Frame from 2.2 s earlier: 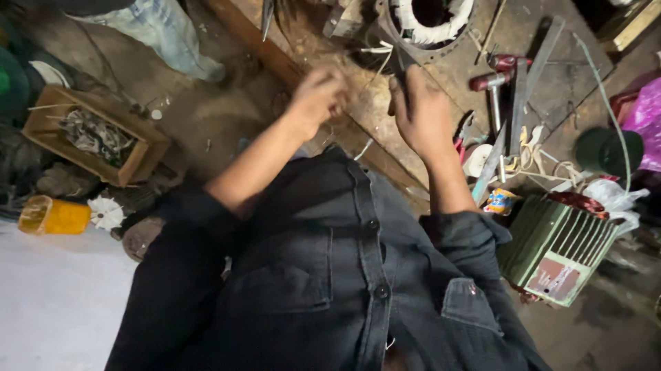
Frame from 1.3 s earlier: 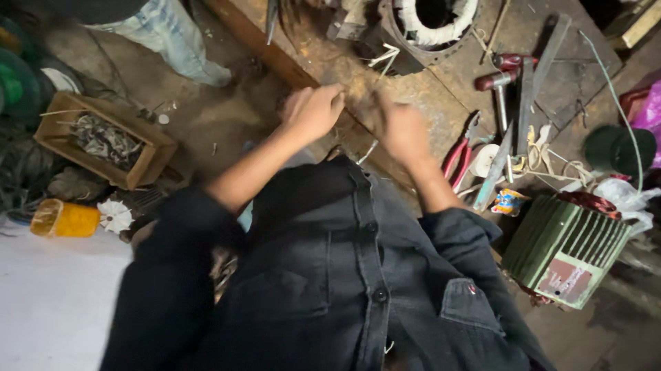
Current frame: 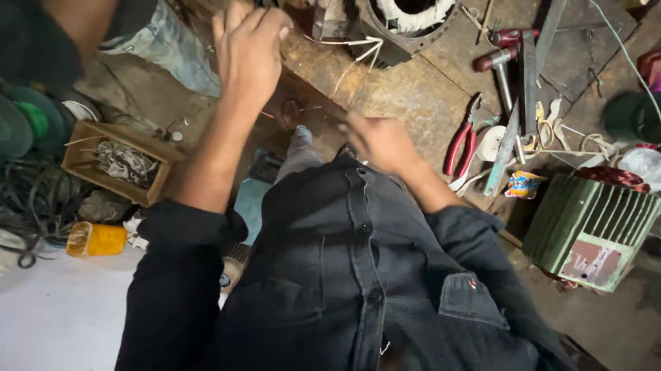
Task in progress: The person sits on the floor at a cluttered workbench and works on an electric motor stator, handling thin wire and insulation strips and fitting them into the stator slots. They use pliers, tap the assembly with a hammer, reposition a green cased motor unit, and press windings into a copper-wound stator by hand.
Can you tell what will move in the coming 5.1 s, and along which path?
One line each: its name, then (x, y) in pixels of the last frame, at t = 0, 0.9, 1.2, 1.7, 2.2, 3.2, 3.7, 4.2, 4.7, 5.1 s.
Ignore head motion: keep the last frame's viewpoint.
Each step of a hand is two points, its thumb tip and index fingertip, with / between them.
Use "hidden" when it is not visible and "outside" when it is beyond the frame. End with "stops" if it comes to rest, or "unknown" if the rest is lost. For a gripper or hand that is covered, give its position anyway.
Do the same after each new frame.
flat steel scraping blade: hidden (429, 142) (436, 141) (410, 128) hidden hidden hidden hidden hidden hidden
right hand: (348, 135)/(354, 126) (422, 150)/(427, 154) (428, 150)/(428, 155) (403, 140)/(408, 145) (357, 119)/(363, 106) (357, 97)/(365, 89) (356, 103)/(363, 93) (353, 109)/(362, 100) (373, 104)/(381, 90) (349, 113)/(353, 98)

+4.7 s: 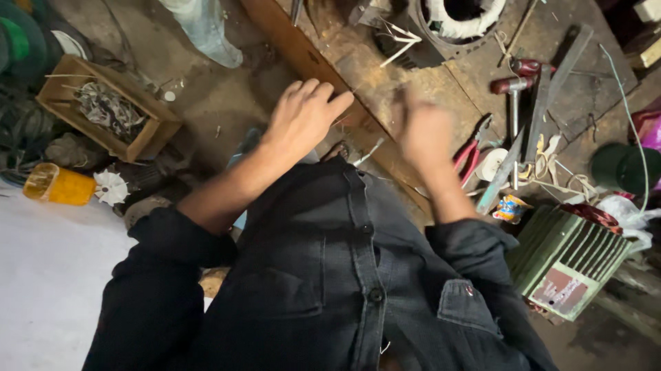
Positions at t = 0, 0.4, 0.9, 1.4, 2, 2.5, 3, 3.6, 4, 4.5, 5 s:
left hand: (328, 108)/(346, 95) (331, 106)/(347, 93) (330, 89)/(341, 81) (329, 103)/(348, 88) (328, 94)/(349, 82) (348, 100)/(352, 100) (330, 96)/(350, 85) (340, 89)/(350, 81) (335, 98)/(349, 87) (331, 88)/(354, 75) (335, 99)/(344, 91)
right hand: (391, 103)/(401, 91) (366, 106)/(373, 93) (379, 95)/(386, 87) (366, 102)/(374, 90) (371, 98)/(377, 82) (379, 99)/(385, 84) (369, 105)/(377, 90) (381, 92)/(390, 83) (368, 99)/(376, 87) (386, 89)/(393, 81) (363, 103)/(370, 90)

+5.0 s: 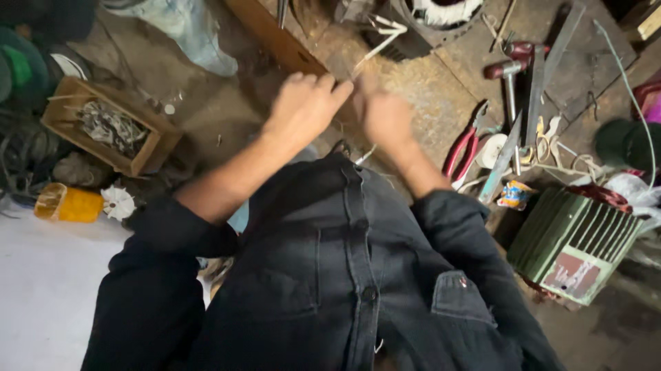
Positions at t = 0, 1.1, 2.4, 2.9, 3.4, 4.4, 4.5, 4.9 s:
flat steel scraping blade: hidden (390, 61) hidden hidden hidden hidden hidden (393, 43)
left hand: (329, 96)/(337, 88) (352, 98)/(357, 81) (328, 97)/(329, 93) (342, 105)/(343, 98) (325, 98)/(342, 81) (318, 101)/(334, 87) (321, 101)/(334, 87) (330, 91)/(336, 85)
right hand: (357, 98)/(363, 86) (371, 76)/(381, 70) (362, 96)/(367, 83) (373, 92)/(376, 77) (359, 104)/(366, 77) (356, 103)/(361, 80) (358, 101)/(363, 83) (375, 84)/(385, 76)

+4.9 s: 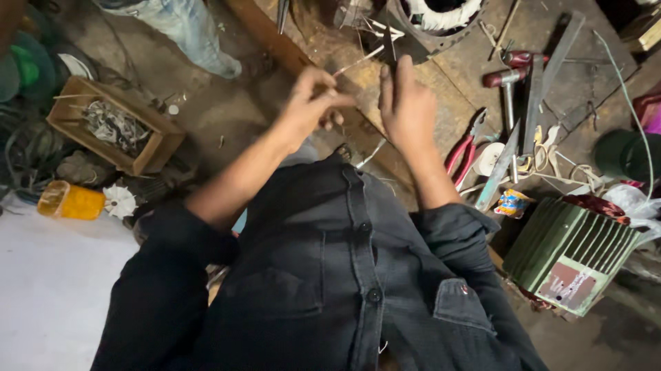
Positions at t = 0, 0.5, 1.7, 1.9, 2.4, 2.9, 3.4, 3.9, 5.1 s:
flat steel scraping blade: (389, 49) (366, 57) (415, 82) (407, 78) (386, 70) (367, 62) (388, 55) (412, 46) (364, 63)
left hand: (326, 96)/(332, 90) (325, 105)/(330, 97) (356, 74)/(357, 68) (337, 86)/(341, 94) (324, 98)/(326, 104) (323, 104)/(324, 111) (315, 118)/(323, 109) (331, 87)/(335, 80) (311, 111)/(328, 101)
right hand: (371, 90)/(381, 82) (355, 97)/(362, 84) (407, 96)/(406, 100) (369, 106)/(375, 98) (349, 101)/(354, 85) (353, 95)/(359, 82) (352, 102)/(355, 90) (400, 77)/(410, 71) (354, 95)/(364, 84)

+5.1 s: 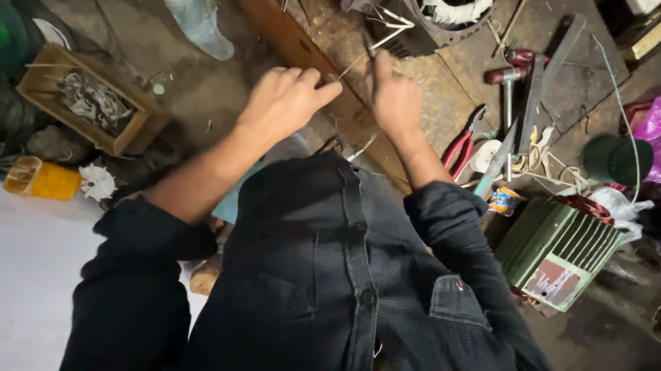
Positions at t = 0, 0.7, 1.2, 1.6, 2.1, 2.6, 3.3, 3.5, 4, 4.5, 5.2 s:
flat steel scraping blade: (369, 49) (393, 102) (431, 101) (423, 113) (425, 102) stops
left hand: (311, 96)/(330, 87) (224, 95)/(222, 79) (257, 68)/(254, 58) (281, 9)/(280, 6) outside (310, 8)/(308, 17) (477, 90)/(477, 103) (469, 98)/(480, 97) (503, 80)/(503, 87) (299, 64)/(300, 68) (239, 94)/(244, 99)
right hand: (355, 83)/(366, 72) (388, 120)/(396, 110) (425, 129)/(438, 113) (414, 147)/(428, 141) (465, 148)/(437, 126) (418, 112)/(420, 113) (361, 82)/(356, 45) (388, 95)/(384, 58) (374, 118)/(387, 99) (470, 115)/(488, 99) (506, 33)/(527, 10)

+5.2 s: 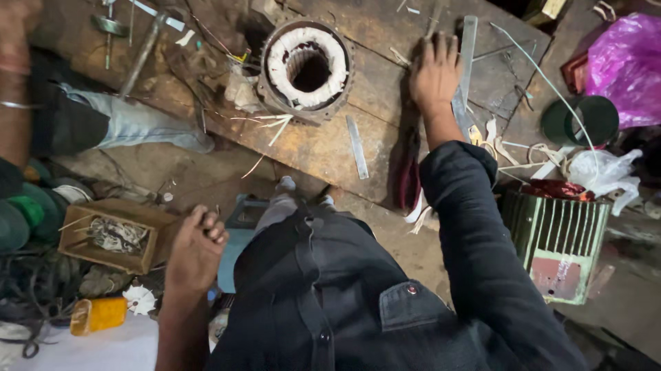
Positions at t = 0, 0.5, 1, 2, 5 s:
red-headed mallet with steel handle: hidden hidden (430, 113) hidden (442, 158)
long steel ruler: (464, 88) (464, 88) (452, 192) (499, 96) hidden
left hand: (196, 212)/(201, 213) (232, 178)/(238, 180) (222, 204)/(227, 204) (249, 89)/(229, 69) unknown
right hand: (414, 50)/(423, 23) (403, 67)/(400, 43) (425, 70)/(448, 60) (282, 6)/(288, 2) unknown

